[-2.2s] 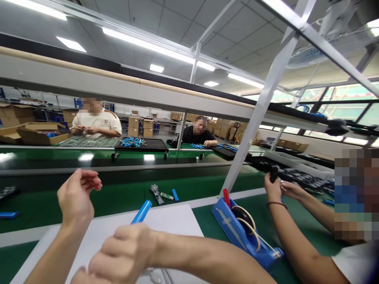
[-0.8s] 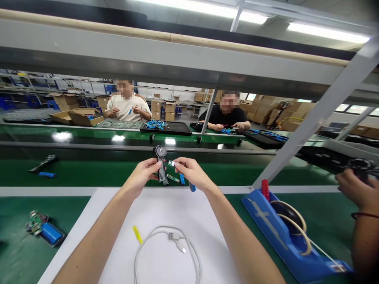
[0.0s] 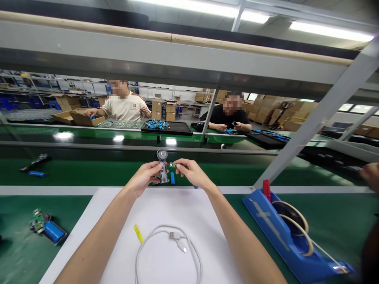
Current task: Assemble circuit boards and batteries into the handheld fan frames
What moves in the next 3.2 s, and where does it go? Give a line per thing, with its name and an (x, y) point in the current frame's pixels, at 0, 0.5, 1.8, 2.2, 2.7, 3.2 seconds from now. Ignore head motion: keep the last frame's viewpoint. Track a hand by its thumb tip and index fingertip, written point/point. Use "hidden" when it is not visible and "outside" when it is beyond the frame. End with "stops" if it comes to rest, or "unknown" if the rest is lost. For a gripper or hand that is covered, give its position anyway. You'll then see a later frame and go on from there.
fan frame with wired circuit board and blue battery: (163, 167) (165, 169) (162, 172) (160, 170) (156, 171) (154, 172)
left hand: (166, 163)/(168, 166) (166, 164)/(168, 167) (163, 176)/(163, 174) (161, 175)/(160, 172) (156, 175)/(156, 172) (150, 174)/(152, 171)
right hand: (176, 165)/(172, 166) (176, 184)/(170, 178) (182, 176)/(181, 169) (181, 179)/(180, 171) (176, 176)/(176, 169) (175, 179)/(172, 174)

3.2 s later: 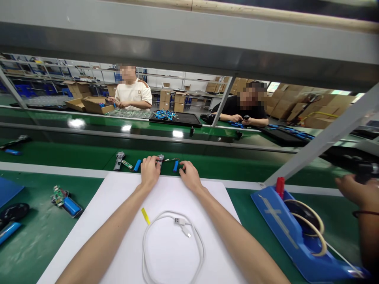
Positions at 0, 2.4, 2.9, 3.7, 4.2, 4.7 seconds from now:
fan frame with wired circuit board and blue battery: (162, 161) (54, 150) stops
left hand: (158, 163)/(160, 161) (174, 176)/(176, 180) stops

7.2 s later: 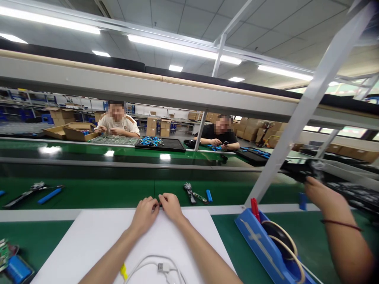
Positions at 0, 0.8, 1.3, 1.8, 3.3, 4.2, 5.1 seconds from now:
left hand: (157, 205)/(158, 210) (157, 205)/(158, 210) (157, 203)/(157, 209) (155, 196)/(154, 201) (155, 197)/(153, 202) (171, 194)/(166, 195) (180, 215)/(178, 210)
right hand: (161, 195)/(162, 205) (159, 197)/(161, 207) (159, 196)/(159, 203) (157, 198)/(156, 202) (155, 199)/(159, 209) (166, 187)/(169, 190) (177, 212)/(176, 211)

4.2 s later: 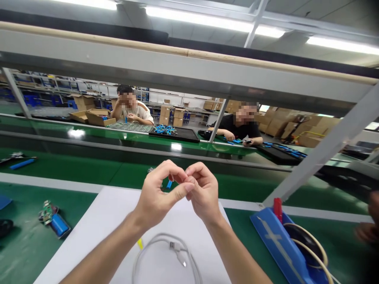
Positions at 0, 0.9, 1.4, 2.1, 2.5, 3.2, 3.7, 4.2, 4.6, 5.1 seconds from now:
left hand: (191, 183)/(185, 183) (205, 206)/(202, 201) (203, 206)/(200, 197) (203, 205)/(197, 200) (204, 207)/(196, 202) (204, 202)/(198, 198) (204, 209)/(198, 202) (199, 199)/(196, 193) (200, 195)/(195, 194) (190, 183)/(182, 183)
right hand: (187, 175)/(188, 178) (199, 202)/(198, 201) (199, 198)/(198, 206) (199, 198)/(200, 219) (199, 199)/(201, 218) (197, 197)/(201, 217) (197, 201)/(206, 222) (197, 195)/(196, 204) (198, 193)/(197, 205) (190, 187)/(191, 187)

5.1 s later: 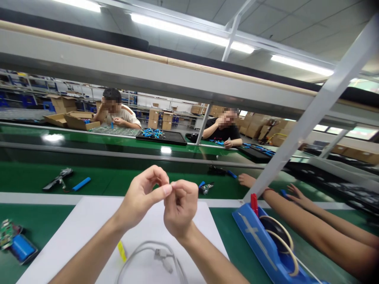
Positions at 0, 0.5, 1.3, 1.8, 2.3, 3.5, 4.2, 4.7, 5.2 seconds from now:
fan frame with wired circuit board and blue battery: (205, 188) (205, 188) (190, 188) (185, 171) (149, 169) (142, 163) (146, 169) (150, 164) (150, 165)
left hand: (171, 185)/(164, 186) (159, 176)/(150, 194) (161, 178)/(157, 188) (160, 192)/(160, 196) (158, 168)/(157, 167) (151, 165)/(148, 163) (150, 165)/(154, 163) (151, 166)/(158, 159) (150, 164)/(158, 158)
right hand: (171, 189)/(172, 189) (152, 180)/(161, 185) (200, 192)/(192, 183) (184, 170)/(183, 174) (150, 179)/(149, 166) (152, 178)/(148, 189) (160, 178)/(161, 191) (163, 178)/(157, 188) (163, 178)/(158, 190)

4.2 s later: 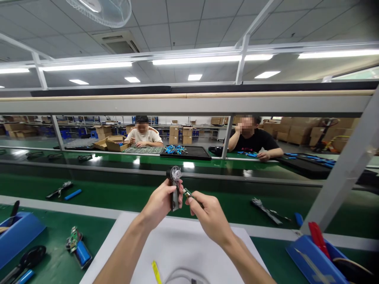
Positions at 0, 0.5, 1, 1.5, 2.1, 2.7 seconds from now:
fan frame with wired circuit board and blue battery: (176, 188) (179, 183) stops
left hand: (179, 184)/(182, 182) (181, 185)/(186, 178) (180, 183)/(185, 177) (180, 180)/(188, 179) stops

